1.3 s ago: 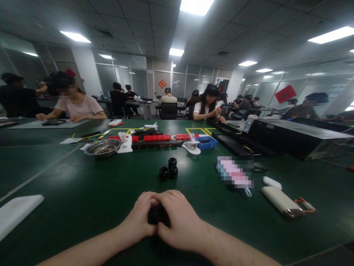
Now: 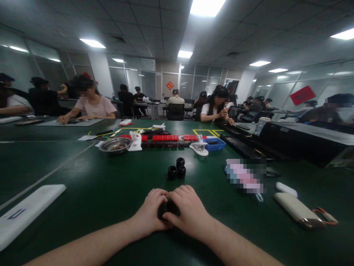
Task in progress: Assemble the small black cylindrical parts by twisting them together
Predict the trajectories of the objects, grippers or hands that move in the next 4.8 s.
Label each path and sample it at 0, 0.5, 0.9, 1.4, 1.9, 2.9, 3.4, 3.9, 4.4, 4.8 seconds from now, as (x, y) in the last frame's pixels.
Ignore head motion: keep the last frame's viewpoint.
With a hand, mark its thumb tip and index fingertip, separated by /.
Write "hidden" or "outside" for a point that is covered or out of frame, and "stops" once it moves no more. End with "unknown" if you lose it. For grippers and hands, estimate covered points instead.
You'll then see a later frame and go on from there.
right hand: (166, 218)/(166, 202) (168, 221)/(169, 205) (165, 214)/(172, 201) (167, 210)/(171, 199) (169, 214)/(168, 194) (175, 211)/(163, 198) (172, 217)/(162, 201) (170, 214)/(164, 201) (169, 213)/(166, 196) (169, 214)/(164, 199)

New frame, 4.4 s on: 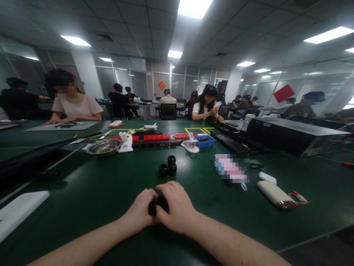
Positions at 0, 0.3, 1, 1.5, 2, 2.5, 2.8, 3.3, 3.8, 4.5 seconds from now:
right hand: (159, 208)/(156, 191) (160, 208)/(154, 194) (156, 214)/(155, 193) (159, 213)/(153, 196) (160, 210)/(153, 197) (162, 206)/(154, 194) (159, 205)/(158, 191) (159, 207)/(157, 194) (158, 207)/(157, 196) (162, 209)/(154, 199)

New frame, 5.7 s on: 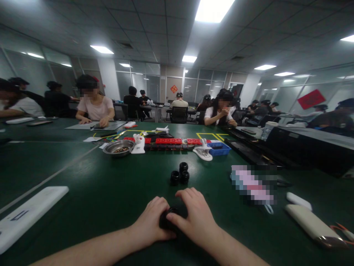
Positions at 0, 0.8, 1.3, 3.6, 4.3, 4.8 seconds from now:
right hand: (170, 217)/(175, 201) (172, 227)/(165, 209) (174, 226)/(165, 206) (189, 205)/(188, 193) (168, 226)/(169, 202) (168, 227)/(168, 207)

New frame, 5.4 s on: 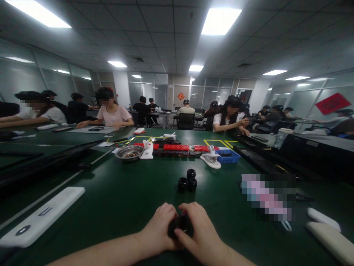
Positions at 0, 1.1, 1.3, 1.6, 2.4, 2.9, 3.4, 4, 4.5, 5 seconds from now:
right hand: (183, 231)/(178, 212) (185, 238)/(174, 213) (179, 239)/(177, 209) (182, 242)/(177, 209) (186, 237)/(175, 214) (184, 238)/(175, 214) (182, 236)/(177, 213) (185, 242)/(174, 217) (184, 238)/(175, 213) (184, 237)/(178, 207)

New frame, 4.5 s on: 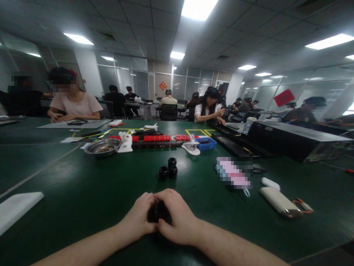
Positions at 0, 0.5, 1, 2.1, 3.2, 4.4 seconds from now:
right hand: (162, 220)/(153, 199) (162, 219)/(156, 194) (159, 217)/(159, 191) (159, 219)/(158, 194) (162, 221)/(154, 198) (156, 224)/(157, 192)

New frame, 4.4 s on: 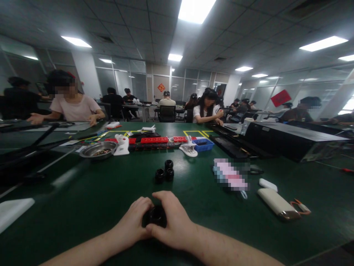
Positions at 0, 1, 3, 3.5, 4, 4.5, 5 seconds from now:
black cylindrical assembly: (155, 216) (155, 217) (152, 215) (95, 221) (33, 228) (17, 231) (38, 210)
small black cylindrical part: (169, 165) (169, 165) (169, 165) (169, 165) (169, 165) (168, 166) (192, 171)
right hand: (150, 230)/(152, 197) (154, 220)/(155, 194) unknown

